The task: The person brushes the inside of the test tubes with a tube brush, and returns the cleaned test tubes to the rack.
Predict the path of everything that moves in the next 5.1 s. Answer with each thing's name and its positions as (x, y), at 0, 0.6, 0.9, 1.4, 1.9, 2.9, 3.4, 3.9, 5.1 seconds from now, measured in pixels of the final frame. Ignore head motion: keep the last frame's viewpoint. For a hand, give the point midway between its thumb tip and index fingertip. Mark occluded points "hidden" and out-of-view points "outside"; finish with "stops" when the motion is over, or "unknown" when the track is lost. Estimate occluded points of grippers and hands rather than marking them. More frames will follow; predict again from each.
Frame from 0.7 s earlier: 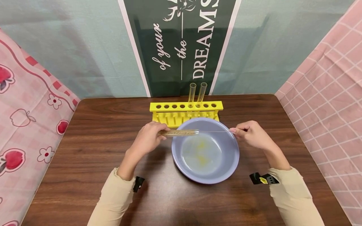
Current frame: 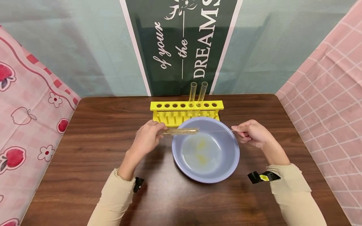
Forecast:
wire test tube brush with tan bristles: (197, 131) (198, 131) (199, 133) (201, 132) (209, 132) (219, 137) (217, 139) (216, 141) (216, 143)
clear glass test tube: (168, 132) (165, 133) (162, 135) (159, 136) (157, 136) (150, 103) (151, 84) (155, 84) (157, 99)
left hand: (166, 133) (163, 135) (161, 137) (159, 139) (158, 139) (151, 110) (155, 91) (160, 89) (161, 102)
right hand: (244, 133) (243, 134) (243, 136) (242, 135) (255, 136) (264, 142) (262, 143) stops

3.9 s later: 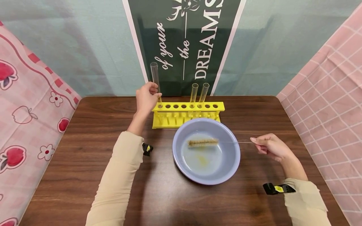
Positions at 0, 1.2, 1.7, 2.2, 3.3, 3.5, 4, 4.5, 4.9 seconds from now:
clear glass test tube: (157, 85) (159, 100) stops
clear glass test tube: (193, 100) (193, 100) (193, 100) (193, 100) (193, 100) (193, 100) (192, 97) (189, 94) (191, 92)
left hand: (161, 90) (162, 102) (166, 110) (185, 103) (197, 101) (197, 102) (197, 100) (194, 97) (195, 96)

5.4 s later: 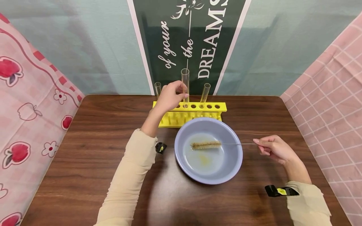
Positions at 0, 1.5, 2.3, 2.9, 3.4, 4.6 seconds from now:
wire test tube brush with tan bristles: (220, 144) (214, 138) (217, 133) (221, 129) stops
clear glass test tube: (186, 89) (151, 124) (155, 133) (160, 131) stops
left hand: (191, 93) (156, 125) (159, 135) (165, 134) (166, 134) (168, 130)
right hand: (266, 147) (257, 142) (261, 138) (266, 134) stops

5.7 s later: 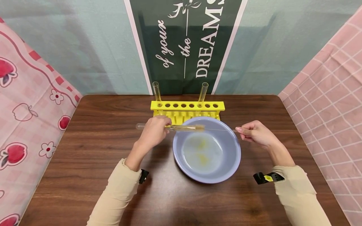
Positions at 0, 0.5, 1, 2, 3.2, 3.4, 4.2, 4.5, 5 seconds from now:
wire test tube brush with tan bristles: (204, 128) (197, 129) (186, 132) (186, 133) (187, 133) (187, 133) (191, 130) (188, 130) (186, 132)
clear glass test tube: (166, 127) (168, 127) (181, 132) (183, 133) (183, 133) (184, 133) (186, 131) (184, 130) (182, 131)
left hand: (172, 129) (175, 129) (185, 131) (188, 135) (188, 132) (188, 134) (180, 131) (177, 128) (175, 130)
right hand: (246, 135) (236, 137) (225, 139) (224, 138) (224, 136) (224, 135) (229, 135) (227, 137) (223, 142)

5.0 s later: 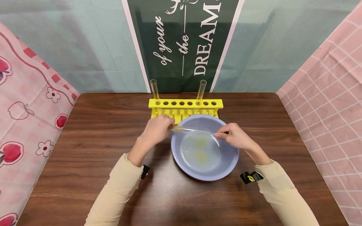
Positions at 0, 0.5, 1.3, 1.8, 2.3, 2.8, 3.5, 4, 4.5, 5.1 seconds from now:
wire test tube brush with tan bristles: (184, 130) (183, 129) (185, 127) (185, 125) (185, 126) (185, 127) (185, 129) (188, 128) (190, 127) (191, 128)
clear glass test tube: (180, 129) (178, 129) (179, 127) (178, 125) (178, 126) (176, 127) (174, 129) (172, 129) (170, 127) (169, 128)
left hand: (173, 128) (171, 133) (171, 131) (171, 127) (168, 127) (167, 127) (167, 133) (166, 132) (163, 129) (163, 130)
right hand: (221, 140) (221, 136) (226, 133) (227, 129) (227, 128) (226, 131) (225, 134) (229, 133) (231, 130) (233, 131)

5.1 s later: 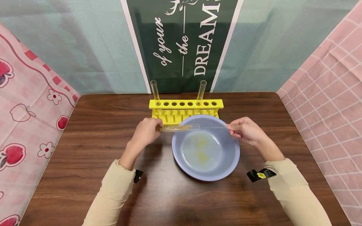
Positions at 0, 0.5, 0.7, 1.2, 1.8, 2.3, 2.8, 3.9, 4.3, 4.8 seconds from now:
clear glass test tube: (169, 129) (167, 132) (167, 132) (166, 132) (163, 129) (162, 129) (161, 129) (159, 132) stops
left hand: (163, 131) (161, 136) (160, 136) (159, 137) (154, 131) (152, 130) (151, 131) (153, 136) (152, 137) (150, 135)
right hand: (234, 131) (233, 134) (235, 134) (234, 133) (235, 132) (236, 131) (237, 135) (234, 135) (235, 135) (239, 135)

